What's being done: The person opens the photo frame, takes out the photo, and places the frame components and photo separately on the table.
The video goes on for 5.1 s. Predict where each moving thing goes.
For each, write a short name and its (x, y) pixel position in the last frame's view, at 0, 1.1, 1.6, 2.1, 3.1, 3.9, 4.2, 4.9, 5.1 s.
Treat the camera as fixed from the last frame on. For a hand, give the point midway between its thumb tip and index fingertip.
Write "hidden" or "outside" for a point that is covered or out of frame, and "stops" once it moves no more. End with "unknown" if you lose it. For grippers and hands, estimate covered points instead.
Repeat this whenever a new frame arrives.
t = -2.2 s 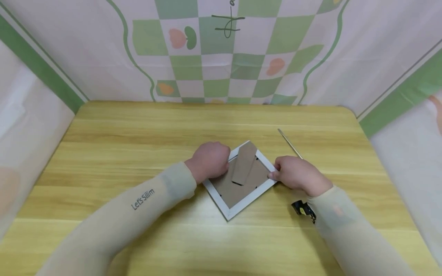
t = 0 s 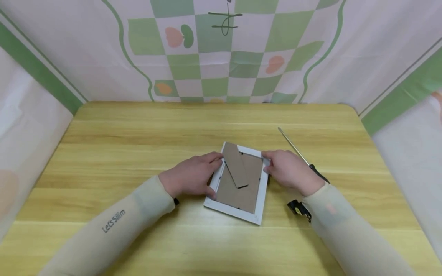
black-handled screwdriver: (309, 164) (309, 164) (309, 164) (309, 164) (304, 165) (301, 159) (290, 170) (269, 181) (267, 181)

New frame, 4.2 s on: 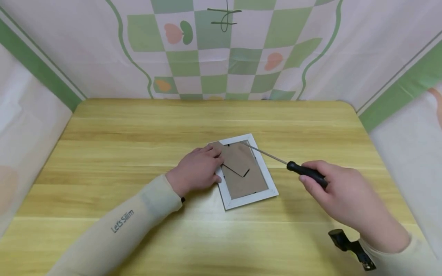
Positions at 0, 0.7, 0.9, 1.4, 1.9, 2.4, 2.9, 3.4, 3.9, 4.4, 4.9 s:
black-handled screwdriver: (289, 165) (267, 176) (265, 176) (263, 177) (262, 177) (260, 181) (260, 182) (259, 177) (258, 173) (257, 170) (256, 166)
left hand: (231, 169) (233, 175) (233, 175) (232, 177) stops
right hand: (309, 174) (286, 186) (283, 187) (282, 188) (279, 190) (277, 195) (275, 193) (273, 182) (270, 177) (269, 174) (268, 167)

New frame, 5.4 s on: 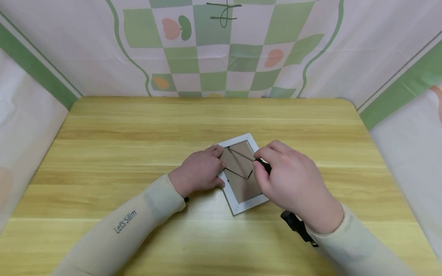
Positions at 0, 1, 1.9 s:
black-handled screwdriver: (256, 162) (251, 151) (244, 142)
right hand: (266, 161) (267, 143) (264, 128)

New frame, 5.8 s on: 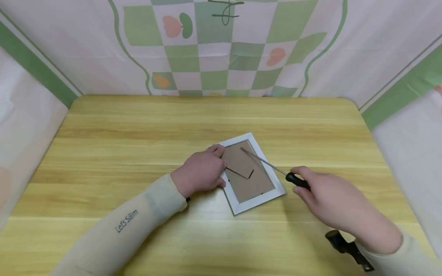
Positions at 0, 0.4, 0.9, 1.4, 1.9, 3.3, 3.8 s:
white photo frame: (247, 172) (247, 172) (247, 172) (247, 172) (247, 174) (230, 171) (229, 163)
black-handled screwdriver: (287, 176) (313, 164) (320, 171) (320, 172) (315, 152) stops
left hand: (231, 178) (232, 177) (232, 177) (232, 177) (232, 179) (223, 188) (216, 180)
right hand: (298, 178) (326, 167) (333, 180) (331, 181) (271, 155) (264, 152) (265, 155)

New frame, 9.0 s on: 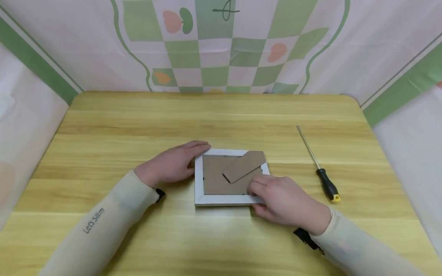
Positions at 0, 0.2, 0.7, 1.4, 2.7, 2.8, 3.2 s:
white photo frame: (232, 177) (235, 175) (235, 173) (233, 166) (230, 162) stops
left hand: (212, 157) (214, 159) (215, 168) (206, 173) (213, 168) (213, 167) (213, 160)
right hand: (264, 201) (267, 196) (269, 182) (258, 193) (265, 177) (265, 175) (266, 167)

